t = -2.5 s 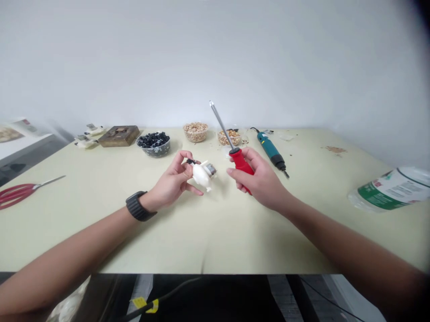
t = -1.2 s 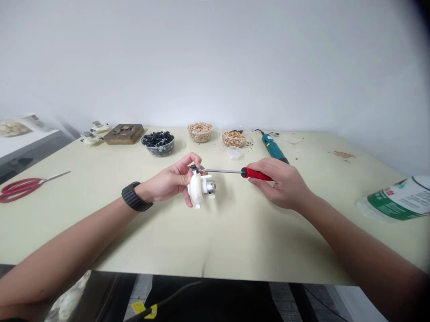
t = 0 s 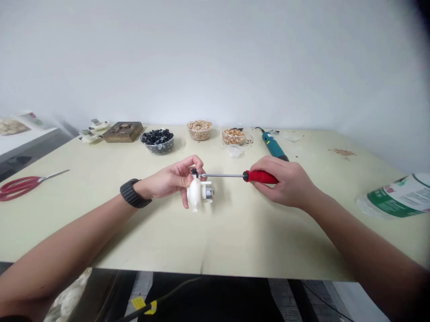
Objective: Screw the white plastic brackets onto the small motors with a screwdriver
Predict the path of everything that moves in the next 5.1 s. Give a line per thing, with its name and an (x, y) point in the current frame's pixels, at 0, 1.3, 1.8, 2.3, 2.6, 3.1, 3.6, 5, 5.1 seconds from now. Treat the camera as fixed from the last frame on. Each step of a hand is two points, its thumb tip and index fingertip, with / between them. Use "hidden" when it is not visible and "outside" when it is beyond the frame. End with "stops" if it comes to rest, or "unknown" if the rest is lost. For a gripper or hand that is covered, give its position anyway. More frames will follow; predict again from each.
red-handled screwdriver: (246, 176) (246, 185) (247, 188) (247, 190) (247, 191) (246, 191) (247, 196) (245, 172) (245, 171)
small motor with white plastic bracket: (199, 191) (198, 198) (198, 201) (199, 202) (200, 202) (199, 202) (199, 204) (195, 188) (194, 188)
left hand: (195, 180)/(198, 173) (196, 187)/(199, 181) (197, 190)/(200, 184) (199, 191)/(201, 186) (199, 191)/(202, 186) (200, 192)/(202, 187) (200, 194)/(202, 190) (192, 178)/(197, 171) (192, 177)/(196, 170)
right hand: (255, 180)/(254, 177) (255, 194)/(256, 188) (256, 198)/(260, 189) (254, 202)/(260, 194) (252, 194)/(259, 202) (252, 201)/(256, 199) (253, 211)/(260, 201) (250, 182)/(247, 177) (250, 181)/(246, 176)

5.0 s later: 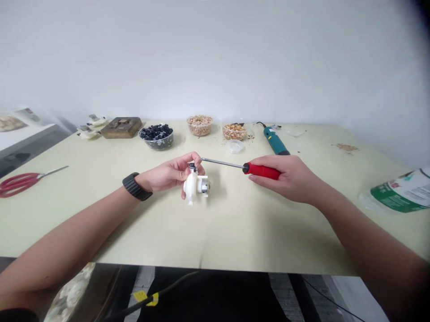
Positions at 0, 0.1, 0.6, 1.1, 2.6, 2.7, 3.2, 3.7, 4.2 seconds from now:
red-handled screwdriver: (246, 167) (246, 166) (242, 166) (242, 163) (237, 171) stops
small motor with white plastic bracket: (195, 184) (193, 183) (194, 164) (190, 171) (195, 169) stops
left hand: (192, 174)/(196, 167) (192, 173)/(196, 166) (195, 155)/(200, 156) (191, 147)/(197, 159) (199, 185)/(200, 170) stops
right hand: (251, 178)/(248, 173) (251, 176)/(247, 172) (246, 175)/(246, 175) (245, 171)/(245, 171) (241, 178)/(239, 176) stops

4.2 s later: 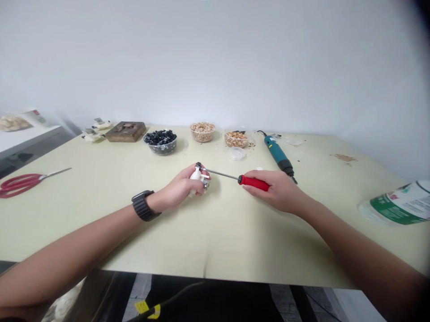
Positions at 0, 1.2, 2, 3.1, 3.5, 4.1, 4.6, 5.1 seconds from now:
red-handled screwdriver: (241, 180) (241, 180) (243, 185) stops
small motor with white plastic bracket: (199, 176) (198, 178) (198, 180) (199, 181) (200, 185) (200, 180) stops
right hand: (246, 187)/(242, 184) (248, 189)/(247, 188) (247, 194)/(255, 202) (251, 188)/(251, 191) (251, 193)/(257, 199) (249, 189)/(251, 186) (246, 194)/(249, 199) (250, 197)/(253, 192)

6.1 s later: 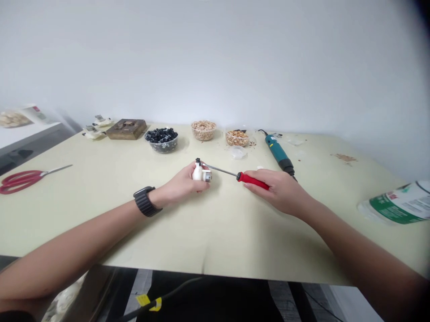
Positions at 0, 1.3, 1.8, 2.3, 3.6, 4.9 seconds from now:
left hand: (211, 186)/(210, 172) (205, 187)/(207, 172) (206, 188)/(206, 174) (207, 188)/(209, 172) (219, 180)/(208, 174) (214, 194)/(207, 172)
right hand: (247, 184)/(243, 181) (251, 183)/(249, 179) (248, 186)/(247, 184) (247, 189)/(249, 188) (250, 185)/(249, 185) (247, 189)/(246, 187)

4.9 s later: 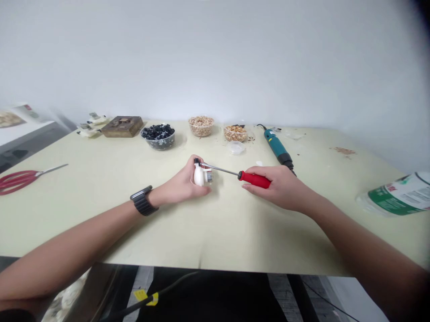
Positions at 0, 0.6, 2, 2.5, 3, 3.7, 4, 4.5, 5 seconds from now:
red-handled screwdriver: (241, 175) (243, 173) (243, 175) (244, 178) (244, 180) (244, 184) (242, 174) (244, 177) (244, 180)
left hand: (212, 190)/(204, 169) (205, 188)/(202, 167) (204, 186)/(201, 165) (203, 186)/(199, 165) (202, 190)/(204, 169) (203, 190)/(206, 168) (203, 187)/(202, 166) (203, 190)/(203, 170) (204, 194)/(205, 174)
right hand: (245, 184)/(245, 183) (250, 179)/(250, 174) (249, 183)/(247, 179) (250, 185)/(249, 185) (247, 188)/(250, 194) (244, 198)/(248, 193) (247, 181)/(247, 179) (251, 182)/(249, 180) (249, 187)/(247, 188)

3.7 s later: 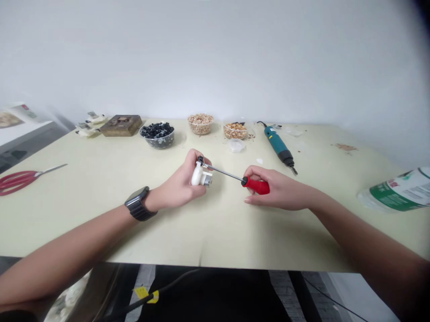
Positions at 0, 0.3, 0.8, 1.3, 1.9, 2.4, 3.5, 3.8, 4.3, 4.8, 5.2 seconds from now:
red-handled screwdriver: (245, 182) (243, 172) (244, 175) (244, 178) (241, 176) (241, 173) (241, 171) (241, 171) (241, 171) stops
left hand: (203, 188)/(206, 166) (203, 185)/(202, 164) (204, 188)/(203, 168) (205, 192)/(205, 172) (211, 185)/(205, 168) (214, 179)/(208, 160) (203, 182)/(199, 161) (205, 180)/(200, 162) (205, 181)/(200, 162) (207, 183)/(200, 163) (207, 184)/(201, 164)
right hand: (245, 196)/(249, 190) (247, 179)/(247, 177) (251, 179)/(250, 178) (249, 185)/(248, 186) (248, 187)/(247, 179) (246, 180)/(245, 178) (247, 179)/(245, 176) (247, 179)/(245, 176) (247, 179)/(245, 176) (250, 176)/(247, 171) (254, 174)/(250, 170)

